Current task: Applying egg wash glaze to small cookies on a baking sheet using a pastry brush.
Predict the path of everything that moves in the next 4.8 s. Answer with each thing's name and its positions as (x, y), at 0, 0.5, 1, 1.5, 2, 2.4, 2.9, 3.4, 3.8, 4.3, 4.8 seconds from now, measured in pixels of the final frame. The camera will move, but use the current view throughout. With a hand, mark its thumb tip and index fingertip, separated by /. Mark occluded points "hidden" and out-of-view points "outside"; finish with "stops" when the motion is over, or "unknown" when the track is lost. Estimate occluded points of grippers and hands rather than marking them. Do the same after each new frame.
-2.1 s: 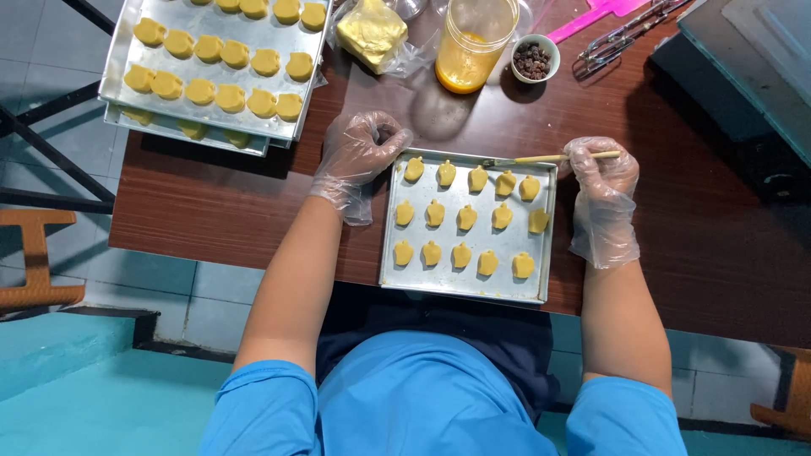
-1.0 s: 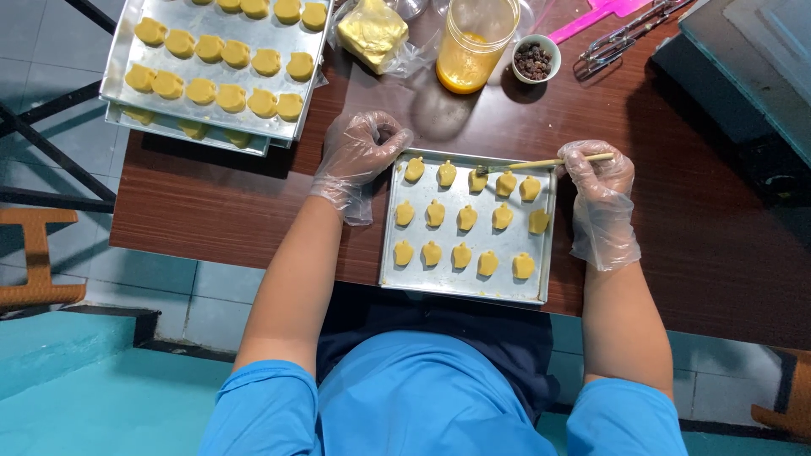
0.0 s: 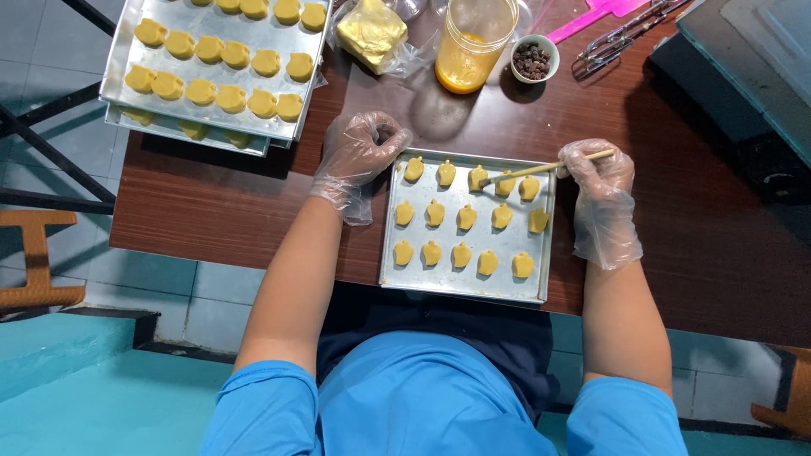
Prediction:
wooden-handled pastry brush: (547, 167) (557, 161) (550, 168) (546, 165) (573, 160) (574, 170) (572, 162) (579, 164) stops
right hand: (568, 152)/(573, 157) (579, 148)/(586, 156) (571, 159)/(577, 163) (565, 154)/(570, 159) (598, 142)/(602, 152) (599, 149)/(600, 160) (595, 143)/(597, 155) (602, 146)/(605, 157) (611, 148)/(615, 152) (601, 153)/(602, 159) (604, 149)/(601, 154)

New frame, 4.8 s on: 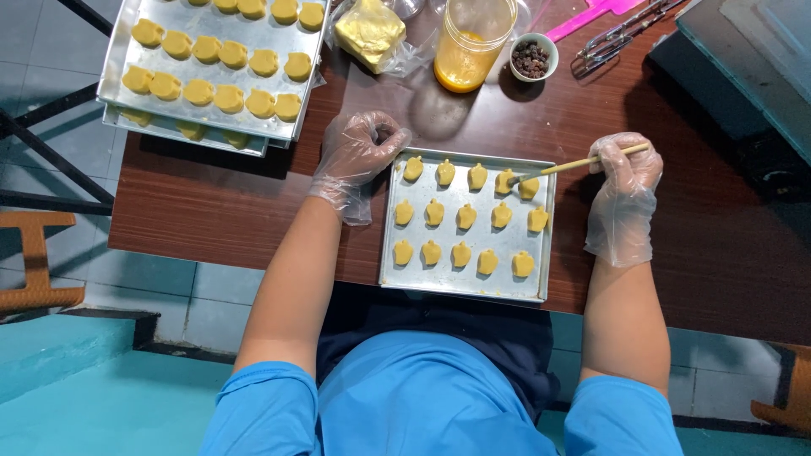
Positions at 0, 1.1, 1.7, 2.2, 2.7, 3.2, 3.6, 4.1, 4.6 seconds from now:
wooden-handled pastry brush: (578, 163) (580, 158) (574, 164) (583, 163) (570, 170) (576, 164) (578, 162) (589, 160) (599, 159)
right hand: (604, 146)/(601, 151) (607, 144)/(609, 148) (592, 145)/(596, 156) (609, 149)/(617, 154) (594, 155)/(598, 161) (602, 149)/(605, 152) (604, 148)/(606, 152) (617, 144)/(619, 151) (628, 145)/(631, 150)

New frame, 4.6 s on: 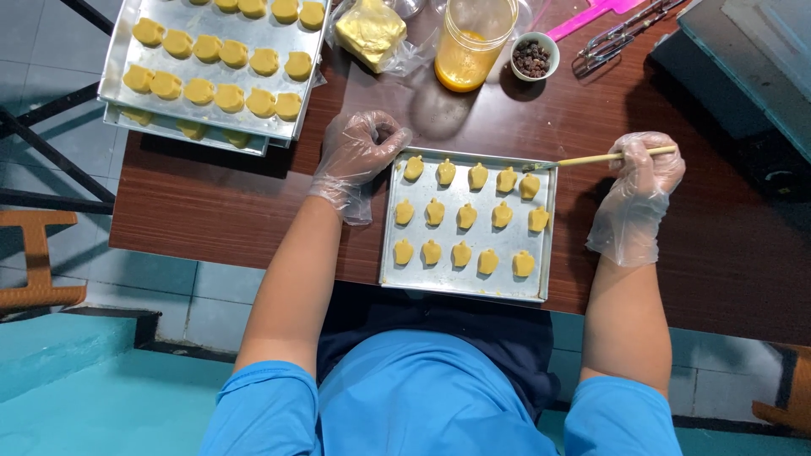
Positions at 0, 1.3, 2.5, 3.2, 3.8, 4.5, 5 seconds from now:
wooden-handled pastry brush: (599, 158) (595, 161) (567, 168) (585, 158) (584, 158) (585, 158) (577, 162)
right hand: (629, 144)/(632, 149) (625, 143)/(625, 150) (580, 145)/(596, 166) (609, 140)/(616, 154) (608, 135)/(613, 149) (613, 135)/(614, 148) (602, 138)/(605, 152)

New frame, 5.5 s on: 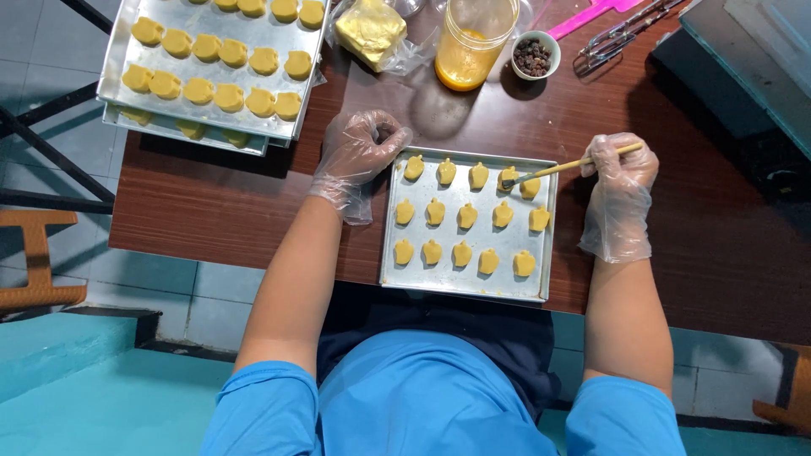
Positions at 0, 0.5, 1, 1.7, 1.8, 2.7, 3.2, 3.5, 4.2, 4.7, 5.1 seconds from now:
wooden-handled pastry brush: (573, 165) (570, 166) (579, 163) (585, 158) (578, 160) (615, 162) (615, 166) (609, 165) (601, 167) stops
right hand: (592, 134)/(602, 156) (591, 139)/(600, 155) (604, 135)/(608, 149) (615, 134)/(618, 147) (604, 135)/(607, 149) (651, 134)/(648, 149) (649, 136)/(646, 153) (642, 135)/(643, 150) (634, 138)/(635, 154) (625, 141)/(629, 154) (625, 141)/(628, 155)

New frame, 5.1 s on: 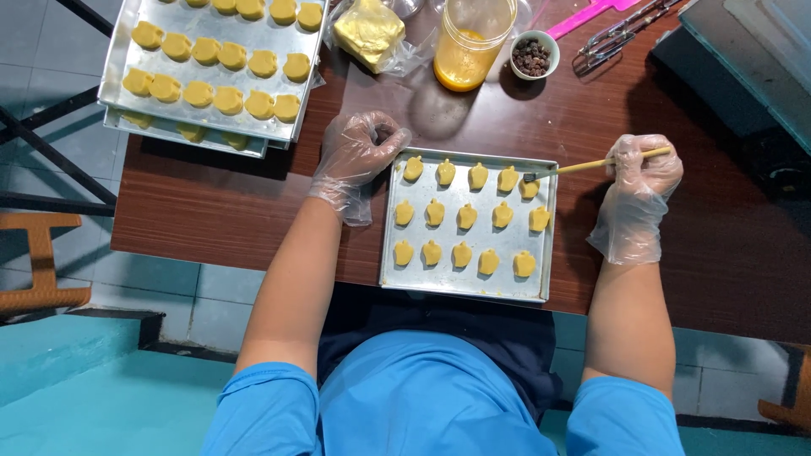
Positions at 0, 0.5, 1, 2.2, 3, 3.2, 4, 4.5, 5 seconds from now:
right hand: (626, 140)/(629, 154) (643, 135)/(644, 149) (634, 136)/(639, 153) (631, 143)/(637, 158) (641, 142)/(646, 156) (631, 144)/(635, 157) (635, 136)/(636, 151) (633, 153)/(634, 153) (627, 157)/(628, 153)

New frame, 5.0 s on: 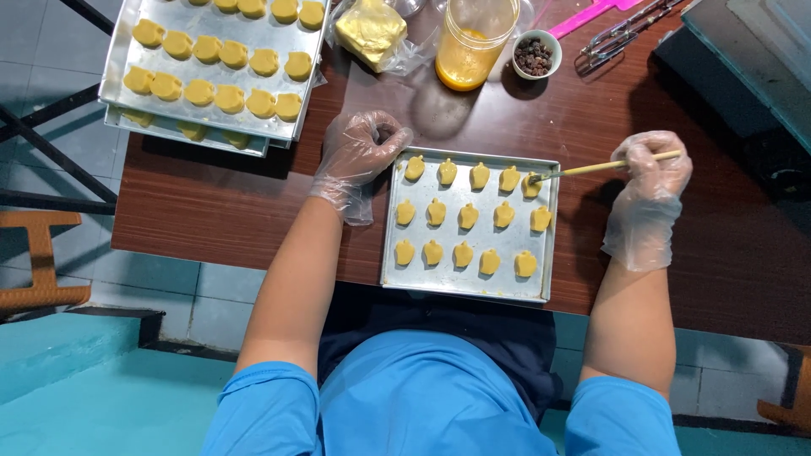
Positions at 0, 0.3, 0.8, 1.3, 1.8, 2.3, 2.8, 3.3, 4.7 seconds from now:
right hand: (629, 156)/(629, 153) (643, 152)/(640, 149) (636, 151)/(635, 149) (645, 153)/(646, 148) (620, 158)/(619, 157) (633, 152)/(633, 151) (643, 149)/(644, 150) (641, 151)/(641, 153) (632, 147)/(631, 147)

